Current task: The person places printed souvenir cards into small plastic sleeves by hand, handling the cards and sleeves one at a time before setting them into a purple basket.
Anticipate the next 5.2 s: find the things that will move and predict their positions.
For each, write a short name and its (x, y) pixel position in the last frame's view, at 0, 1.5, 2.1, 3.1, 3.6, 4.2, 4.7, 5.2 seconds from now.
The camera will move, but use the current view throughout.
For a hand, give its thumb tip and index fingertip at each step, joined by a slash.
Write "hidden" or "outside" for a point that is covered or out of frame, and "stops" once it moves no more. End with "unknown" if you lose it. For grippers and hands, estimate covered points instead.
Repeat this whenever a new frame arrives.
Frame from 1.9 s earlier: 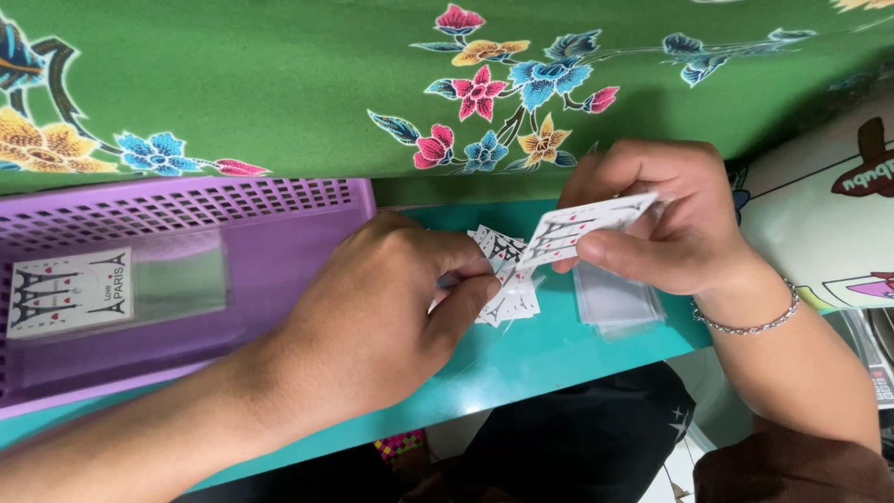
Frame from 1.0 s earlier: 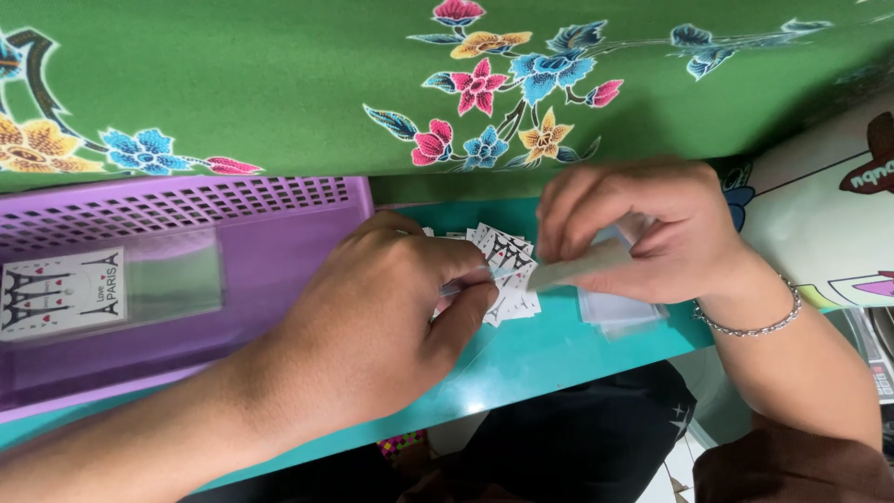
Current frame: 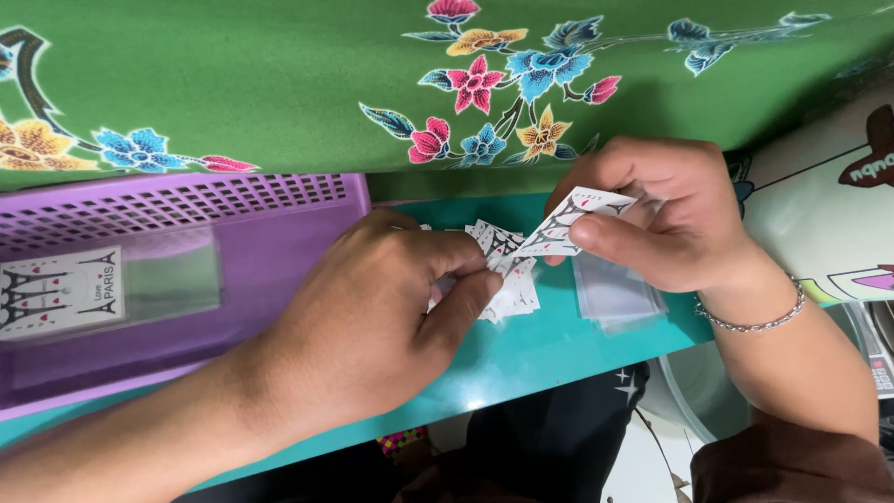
white Paris souvenir card: (571, 224) (589, 218) (578, 232) (543, 268) (528, 256) (511, 266) (488, 283) (486, 285)
left hand: (494, 280)/(470, 309) (497, 279)/(488, 298) (503, 300)/(494, 300) (506, 302)/(469, 322) (504, 293)/(476, 305) (505, 298)/(495, 293) (507, 304)/(484, 311) (506, 309)/(485, 309)
right hand: (569, 228)/(572, 221) (578, 227)/(588, 207) (571, 243)/(574, 223) (537, 283)/(531, 263) (554, 252)/(560, 250) (559, 258)/(572, 250) (524, 280)/(537, 275) (524, 281)/(534, 280)

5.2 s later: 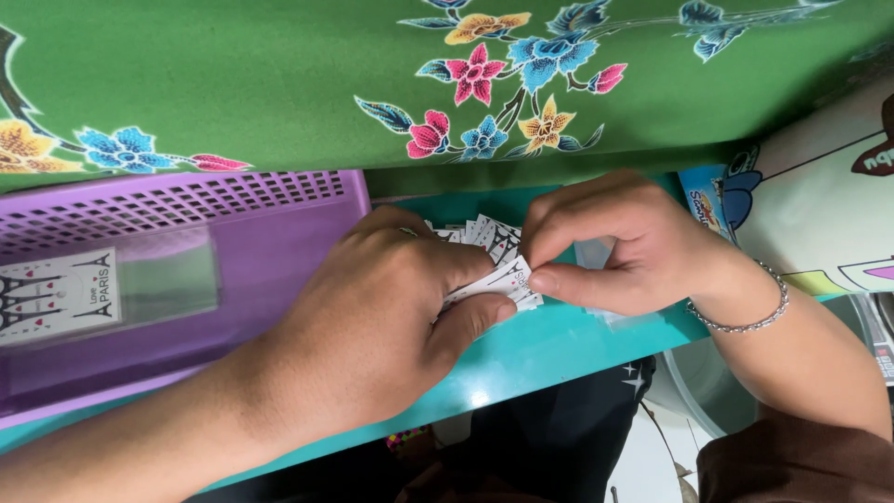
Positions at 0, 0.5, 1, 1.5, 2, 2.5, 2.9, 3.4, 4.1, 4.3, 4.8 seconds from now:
white Paris souvenir card: (487, 284) (485, 289) (485, 279) (495, 275) (501, 280) (507, 278) (509, 275) (506, 280) (496, 249) (495, 248) (488, 268)
clear plastic sleeve: (472, 288) (472, 292) (478, 282) (487, 278) (499, 279) (512, 276) (519, 274) (523, 276) (510, 241) (510, 236) (510, 250)
left hand: (509, 308)/(487, 308) (511, 318)/(496, 309) (499, 296)/(478, 303) (494, 300)/(463, 302) (502, 297)/(468, 317) (506, 298)/(463, 320) (508, 307)/(469, 314) (484, 326)/(481, 289) (478, 297)/(469, 276) (479, 297)/(466, 272) (484, 298)/(472, 277)
right hand: (527, 279)/(537, 278) (525, 282)/(530, 283) (522, 281)/(543, 274) (532, 270)/(547, 257) (538, 276)/(563, 260) (547, 269)/(567, 262) (540, 278)/(579, 266) (543, 287)/(578, 279) (612, 240)/(560, 206) (557, 236)/(553, 204) (548, 245)/(546, 251)

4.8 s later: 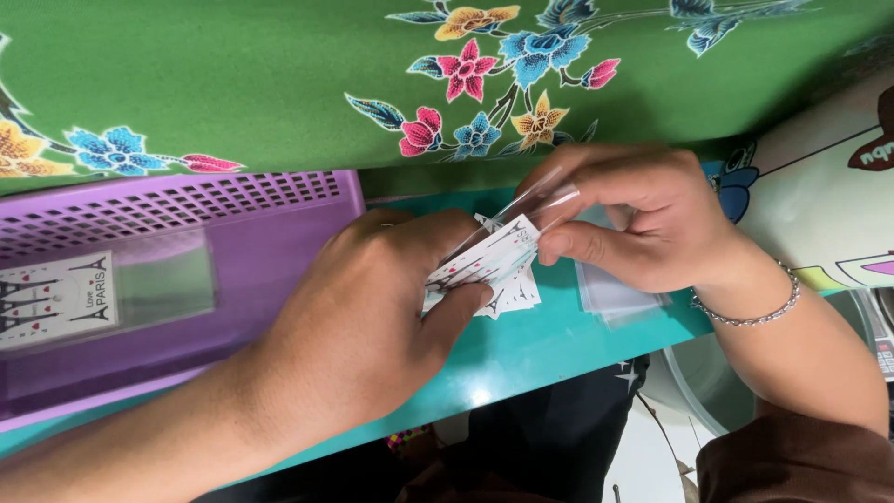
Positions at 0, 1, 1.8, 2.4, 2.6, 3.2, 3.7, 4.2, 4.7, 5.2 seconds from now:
white Paris souvenir card: (483, 265) (484, 271) (487, 266) (510, 260) (512, 263) (511, 284) (518, 282) (511, 289) (511, 291) (510, 302)
clear plastic sleeve: (504, 247) (517, 237) (528, 225) (540, 205) (538, 204) (535, 231) (527, 236) (531, 239) (531, 238) (536, 262)
left hand: (480, 296)/(467, 275) (503, 278)/(489, 301) (496, 269)/(456, 312) (496, 252)/(466, 296) (491, 255)/(466, 296) (490, 254)/(490, 267) (488, 253)/(478, 288) (481, 255)/(488, 266) (480, 247)/(480, 275) (493, 266)/(497, 285)
right hand: (542, 242)/(541, 248) (548, 261)/(543, 252) (563, 246)/(559, 233) (556, 236)/(554, 234) (557, 236)/(553, 227) (555, 253)/(546, 237) (570, 246)/(571, 246) (562, 254)/(567, 252) (560, 248)/(558, 244) (552, 275)/(537, 261)

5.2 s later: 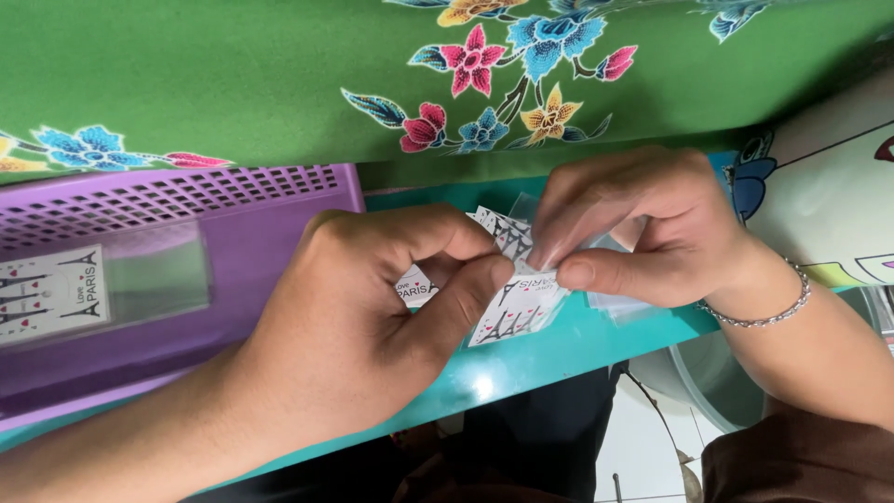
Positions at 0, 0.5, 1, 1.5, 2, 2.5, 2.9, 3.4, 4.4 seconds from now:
white Paris souvenir card: (517, 303) (513, 306) (535, 290) (529, 285) (529, 282) (535, 265) stops
clear plastic sleeve: (545, 261) (543, 261) (549, 227) (547, 223) (550, 219) (565, 200) (558, 199) (558, 198) (569, 198)
left hand: (500, 267)/(504, 286) (505, 265)/(502, 291) (500, 270)/(497, 295) (473, 308)/(479, 324) (479, 306)/(477, 324) (502, 279)/(490, 299) (495, 277)/(488, 296) (492, 278)/(481, 302) (488, 262)/(488, 271)
right hand: (561, 274)/(546, 259) (553, 271)/(537, 264) (566, 248)/(557, 236) (573, 242)/(560, 239) (573, 245)/(564, 240) (583, 239)/(563, 232) (581, 236)/(572, 228) (583, 235)/(566, 230) (574, 257)/(565, 234)

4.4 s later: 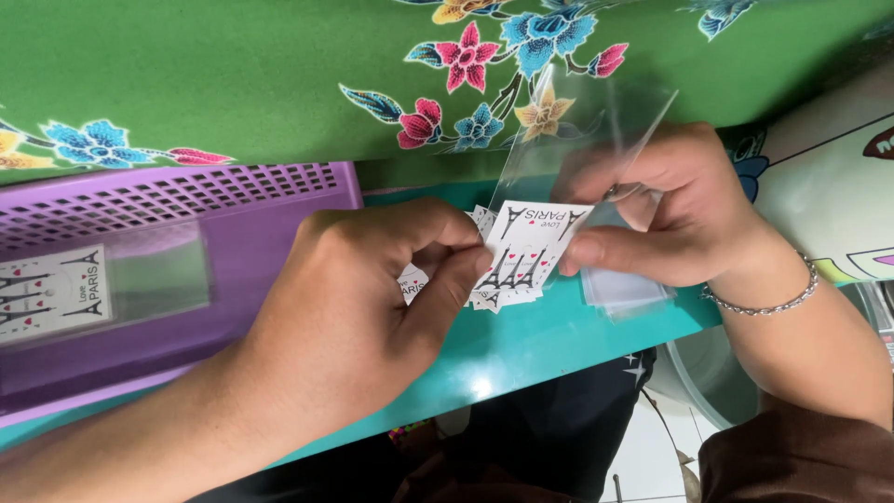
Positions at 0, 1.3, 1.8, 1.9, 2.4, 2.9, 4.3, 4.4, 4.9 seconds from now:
white Paris souvenir card: (528, 253) (522, 266) (520, 280) (514, 280) (515, 280) (517, 280) (508, 279) (509, 287) (497, 294)
clear plastic sleeve: (563, 193) (547, 206) (544, 221) (536, 223) (542, 228) (543, 228) (548, 225) (552, 241) (527, 283)
left hand: (484, 256)/(485, 265) (466, 300)/(470, 306) (499, 273)/(479, 296) (492, 266)/(468, 293) (492, 266)/(476, 292) (493, 264)/(477, 290) (491, 291)/(477, 316) (492, 298)/(462, 322) (482, 324)/(470, 331)
right hand: (569, 251)/(559, 229) (564, 236)/(563, 241) (559, 249)/(559, 248) (557, 254)/(558, 253) (564, 248)/(562, 251) (566, 267)/(561, 247) (567, 255)/(545, 205) (578, 246)/(546, 137) (500, 293)/(504, 263)

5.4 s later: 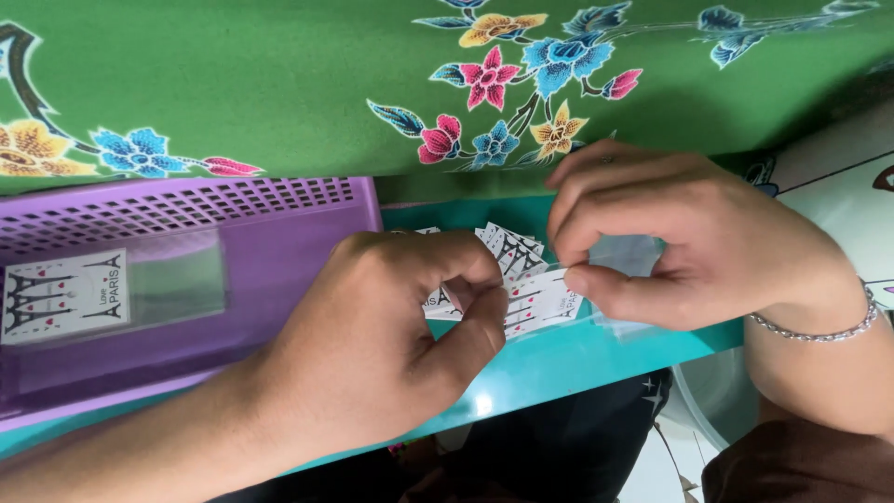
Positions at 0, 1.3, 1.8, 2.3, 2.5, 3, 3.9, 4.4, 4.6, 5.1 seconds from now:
white Paris souvenir card: (531, 302) (522, 320) (523, 308) (523, 296) (528, 304) (521, 321) (528, 296) (535, 309) (533, 316) (528, 318)
clear plastic sleeve: (577, 296) (560, 320) (570, 302) (567, 294) (568, 311) (534, 349) (538, 321) (545, 333) (538, 342) (532, 343)
left hand: (488, 311)/(497, 326) (490, 321)/(497, 336) (482, 309)/(488, 320) (504, 298)/(488, 311) (504, 299)/(485, 320) (507, 304)/(498, 323) (505, 300)/(491, 321) (498, 292)/(504, 317) stops
right hand: (558, 278)/(581, 280) (541, 305)/(553, 298) (569, 284)/(590, 286) (547, 272)/(559, 270) (544, 284)/(555, 282) (529, 300)/(549, 296) (536, 260)/(547, 263) (539, 273)/(544, 280) (527, 293)/(531, 269) (521, 288)/(534, 287)

